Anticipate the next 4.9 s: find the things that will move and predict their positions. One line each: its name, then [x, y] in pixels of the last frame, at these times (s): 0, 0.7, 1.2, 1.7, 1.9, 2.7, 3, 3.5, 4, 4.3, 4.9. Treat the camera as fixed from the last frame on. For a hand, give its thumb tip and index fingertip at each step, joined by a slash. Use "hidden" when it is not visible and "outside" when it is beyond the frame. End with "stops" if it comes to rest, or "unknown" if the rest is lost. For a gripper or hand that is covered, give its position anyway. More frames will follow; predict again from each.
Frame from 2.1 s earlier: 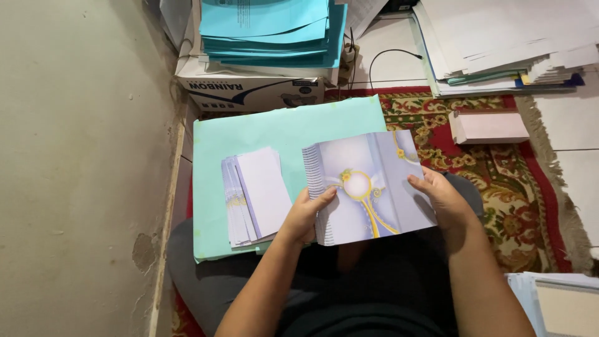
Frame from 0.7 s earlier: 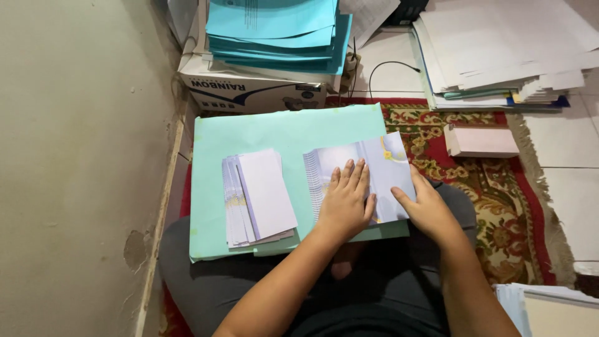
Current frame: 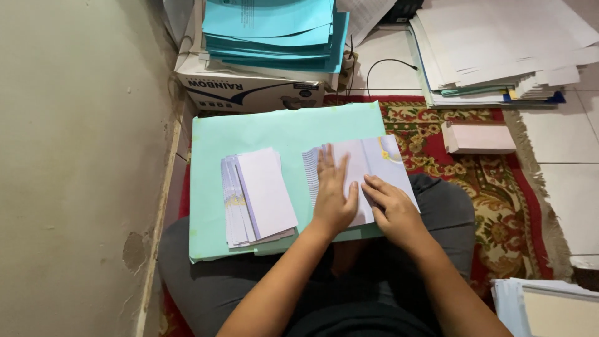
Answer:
left hand: [355, 183]/[347, 154] [358, 193]/[355, 163] [360, 195]/[354, 164] [359, 196]/[356, 165] [360, 191]/[355, 160] [358, 168]/[357, 141] [357, 168]/[350, 141] [357, 167]/[350, 141] [365, 173]/[366, 148] [369, 157]/[362, 131] [363, 197]/[357, 170]
right hand: [374, 208]/[361, 186] [378, 205]/[364, 175] [372, 192]/[360, 163] [364, 169]/[352, 145] [368, 185]/[357, 157] [374, 199]/[366, 171] [374, 190]/[363, 160] [377, 200]/[368, 171] [378, 212]/[371, 179] [380, 209]/[373, 179] [370, 176]/[356, 150]

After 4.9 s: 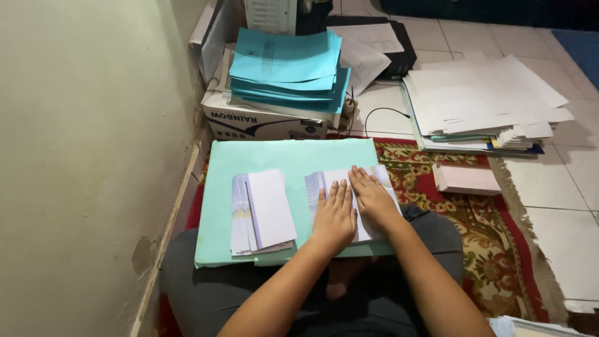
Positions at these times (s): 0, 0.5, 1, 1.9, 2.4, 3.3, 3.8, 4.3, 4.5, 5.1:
lavender card with gold design: [342, 206] [340, 205] [340, 203] [278, 199] [268, 208] stops
lavender card with gold design: hidden hidden hidden [364, 203] [364, 203] [359, 201] [354, 201] [342, 202] stops
left hand: [354, 210]/[349, 187] [356, 210]/[349, 186] [357, 209]/[348, 185] [295, 233]/[305, 216] [334, 224]/[336, 200] [363, 216]/[359, 189] [359, 214]/[358, 190] [353, 206]/[351, 182] stops
right hand: [361, 195]/[349, 172] [362, 204]/[351, 180] [364, 207]/[361, 179] [364, 203]/[368, 182] [362, 207]/[364, 186] [378, 210]/[398, 193] [383, 202]/[359, 192] [374, 221]/[355, 197] [367, 203]/[351, 179] [371, 216]/[356, 190]

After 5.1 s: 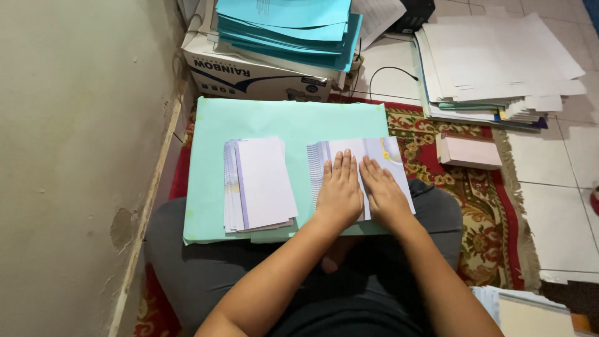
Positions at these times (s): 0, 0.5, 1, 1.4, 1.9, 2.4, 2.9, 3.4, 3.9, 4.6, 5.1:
left hand: [355, 187]/[353, 158] [364, 164]/[361, 139] [363, 163]/[363, 138] [357, 158]/[353, 132] [361, 160]/[355, 135] [362, 163]/[352, 135] [358, 169]/[352, 138] [358, 161]/[358, 138] [360, 161]/[360, 136] [359, 158]/[359, 134] [367, 184]/[368, 160]
right hand: [373, 192]/[359, 163] [373, 186]/[365, 159] [371, 178]/[363, 148] [380, 208]/[369, 175] [368, 171]/[360, 141] [371, 190]/[366, 164] [372, 216]/[366, 181] [366, 185]/[361, 154] [368, 173]/[361, 144] [366, 173]/[360, 143] [374, 213]/[368, 181]

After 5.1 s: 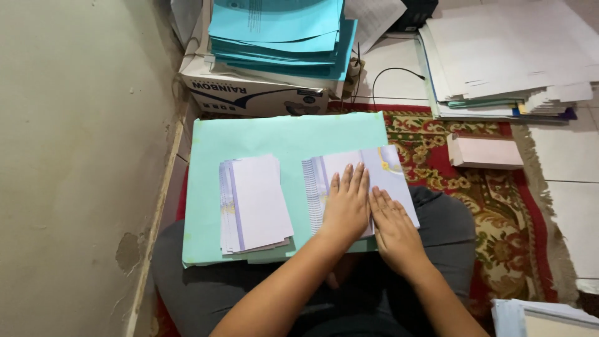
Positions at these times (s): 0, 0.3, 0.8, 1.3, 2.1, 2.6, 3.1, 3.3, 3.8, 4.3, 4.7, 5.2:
lavender card with gold design: [343, 195] [346, 196] [353, 200] [275, 190] [261, 201] stops
lavender card with gold design: hidden hidden hidden [370, 191] [370, 191] [371, 188] [367, 188] [366, 188] [357, 195] [348, 192] stops
left hand: [368, 198]/[368, 172] [370, 173]/[366, 149] [360, 248]/[371, 218] [281, 233]/[289, 216] [372, 208]/[370, 178] [377, 209]/[370, 177] [376, 211]/[374, 181] [374, 209]/[372, 181] [367, 207]/[367, 183] [362, 197]/[358, 170] stops
right hand: [378, 227]/[369, 194] [379, 224]/[370, 193] [388, 210]/[380, 192] [392, 210]/[386, 193] [384, 214]/[374, 192] [401, 204]/[414, 182] [405, 201]/[413, 183] [410, 201]/[420, 177] [416, 227]/[373, 205] [389, 212]/[362, 190] [370, 183]/[355, 156] [379, 193]/[366, 165]

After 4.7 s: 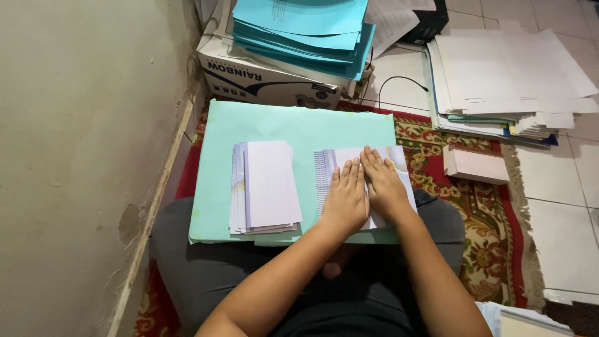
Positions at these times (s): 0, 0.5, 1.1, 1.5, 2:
left hand: [363, 194]/[361, 167] [364, 195]/[363, 166] [371, 171]/[370, 146] [366, 177]/[364, 150] [365, 174]/[362, 146]
right hand: [371, 180]/[360, 153] [378, 191]/[370, 163] [384, 218]/[377, 186] [373, 194]/[367, 163] [377, 196]/[371, 168]

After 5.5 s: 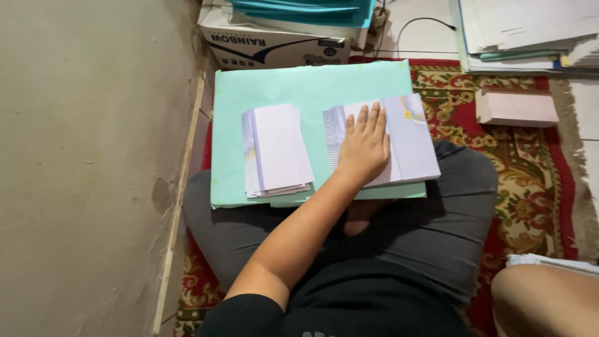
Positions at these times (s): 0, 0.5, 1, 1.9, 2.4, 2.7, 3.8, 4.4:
lavender card with gold design: [365, 144] [366, 143] [362, 154] [277, 151] stops
lavender card with gold design: hidden hidden hidden [386, 145] [382, 143] [379, 142] [363, 147] [361, 146]
left hand: [387, 137]/[382, 111] [387, 138]/[382, 112] [384, 205]/[391, 163] [365, 168]/[370, 142] [381, 160]/[384, 132] [384, 152]/[383, 135] [368, 152]/[360, 117] [371, 154]/[370, 123]

